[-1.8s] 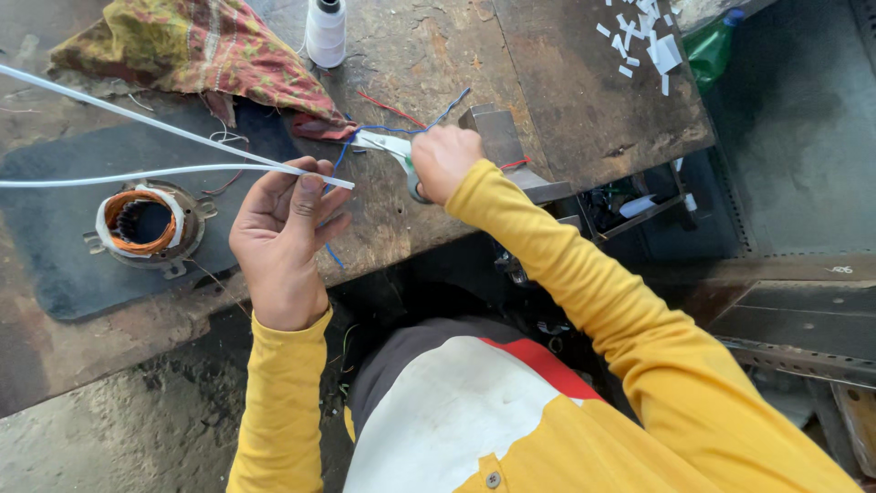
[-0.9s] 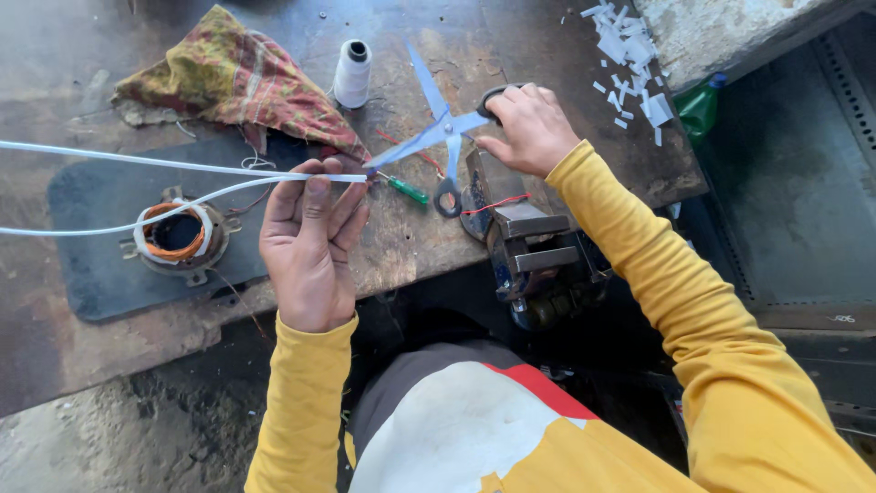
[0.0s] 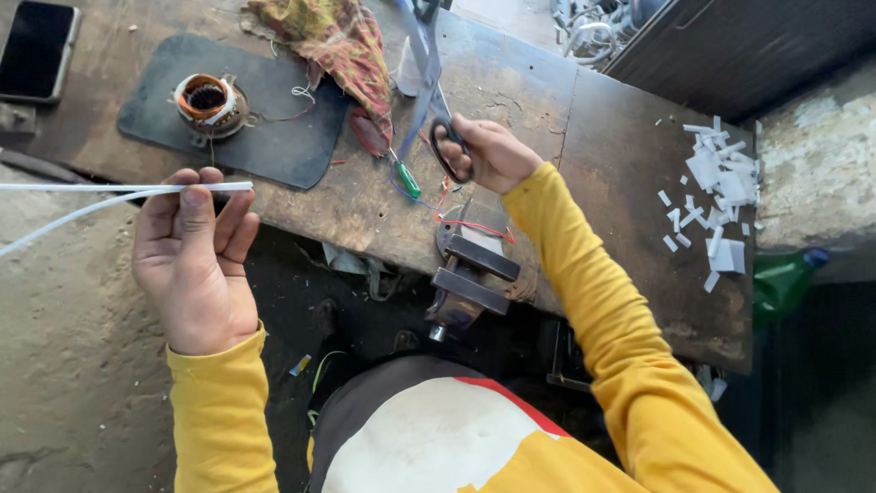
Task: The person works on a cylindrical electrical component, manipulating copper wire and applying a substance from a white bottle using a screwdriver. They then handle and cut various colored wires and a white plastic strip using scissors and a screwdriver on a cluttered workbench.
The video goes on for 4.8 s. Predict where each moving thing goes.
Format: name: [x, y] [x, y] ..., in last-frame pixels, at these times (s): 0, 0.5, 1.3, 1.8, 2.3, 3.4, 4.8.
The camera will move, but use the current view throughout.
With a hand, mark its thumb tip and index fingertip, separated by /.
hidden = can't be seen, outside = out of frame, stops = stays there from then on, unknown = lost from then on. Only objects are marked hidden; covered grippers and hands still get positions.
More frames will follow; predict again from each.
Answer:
large black-handled scissors: [431, 75] [418, 60] [472, 200] [385, 245] [202, 406] [66, 417] [328, 262]
long white plastic strip: [103, 189] [96, 242] outside outside outside outside [466, 147]
thin blue wire: [422, 134] [395, 135] [442, 164] stops
left hand: [194, 192]/[188, 179] [273, 242]/[267, 229] [244, 221]/[243, 206] [177, 250]/[173, 230] [60, 410]/[57, 388] outside [299, 214]/[308, 217]
right hand: [461, 116]/[445, 134] [435, 104]/[427, 121] [457, 215]/[450, 201] [366, 337]/[355, 274] outside/[226, 446] [103, 492]/[90, 463] [314, 321]/[319, 313]

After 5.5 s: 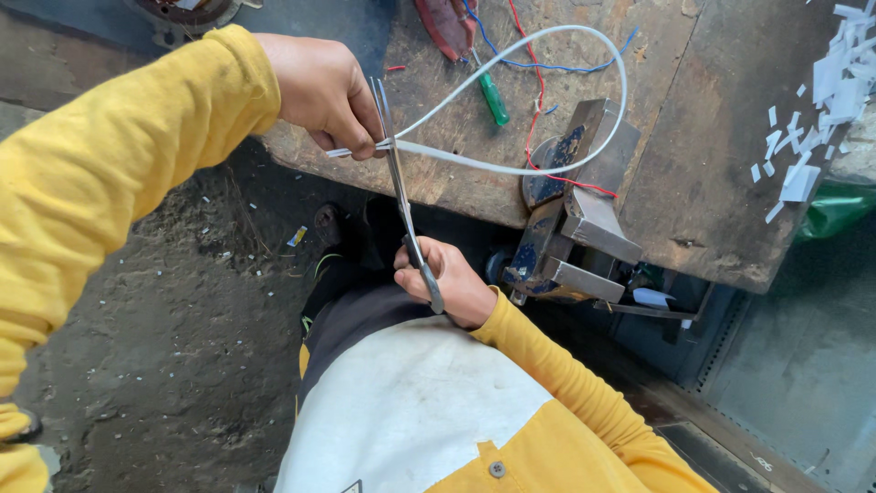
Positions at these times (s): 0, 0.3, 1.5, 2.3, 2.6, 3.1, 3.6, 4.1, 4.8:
large black-handled scissors: [405, 208] [426, 209] [486, 249] [436, 275] [455, 296] [421, 341] [419, 329] [477, 204] [462, 181]
long white plastic strip: [620, 62] [571, 57] [465, 251] [416, 266] [404, 270] [405, 266] [414, 247] [439, 207] [429, 223]
short white plastic pieces: hidden [382, 130] [415, 338] [379, 362] [361, 354] [335, 338] [344, 318] [397, 272] [395, 285]
left hand: [363, 151]/[379, 143] [372, 139]/[374, 127] [417, 337]/[427, 328] [381, 369]/[390, 351] [363, 358]/[374, 340] [337, 346]/[355, 327] [345, 325]/[360, 300] [398, 269]/[404, 261] [395, 281]/[403, 271]
right hand: [397, 278]/[401, 268] [412, 277]/[417, 266] [442, 304]/[450, 286] [397, 326]/[409, 304] [432, 380]/[435, 357] [445, 415]/[437, 395] [440, 398]/[438, 383] [448, 247]/[470, 237] [429, 190]/[447, 180]

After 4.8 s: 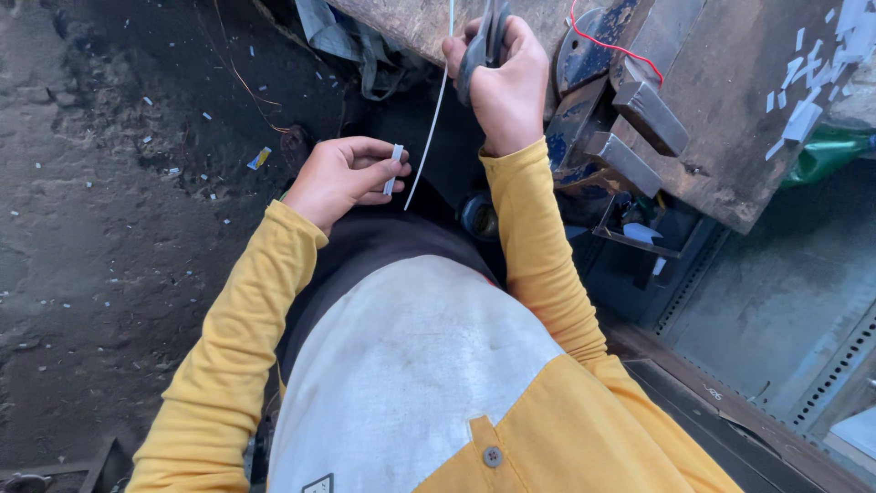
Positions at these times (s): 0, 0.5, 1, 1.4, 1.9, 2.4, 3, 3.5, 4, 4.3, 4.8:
large black-handled scissors: [489, 34] [480, 37] [484, 41] [473, 241] [426, 197] [428, 191] outside outside outside outside hidden
long white plastic strip: [442, 89] [432, 90] [425, 80] [415, 51] [414, 41] outside outside outside outside outside outside
short white plastic pieces: [393, 168] [394, 178] [390, 173] [351, 157] [337, 141] [336, 130] [397, 84] [390, 177] outside outside hidden
left hand: [395, 161]/[402, 155] [394, 175]/[401, 165] [391, 171]/[399, 161] [357, 170]/[368, 154] [334, 157]/[351, 134] [324, 147]/[337, 127] [393, 97]/[391, 76] [390, 169]/[395, 142] outside [526, 35]/outside outside
right hand: [448, 42]/[470, 33] [443, 33]/[463, 27] [447, 39]/[464, 31] [484, 307]/[482, 288] [447, 271]/[449, 258] [447, 260]/[449, 247] outside outside outside outside outside

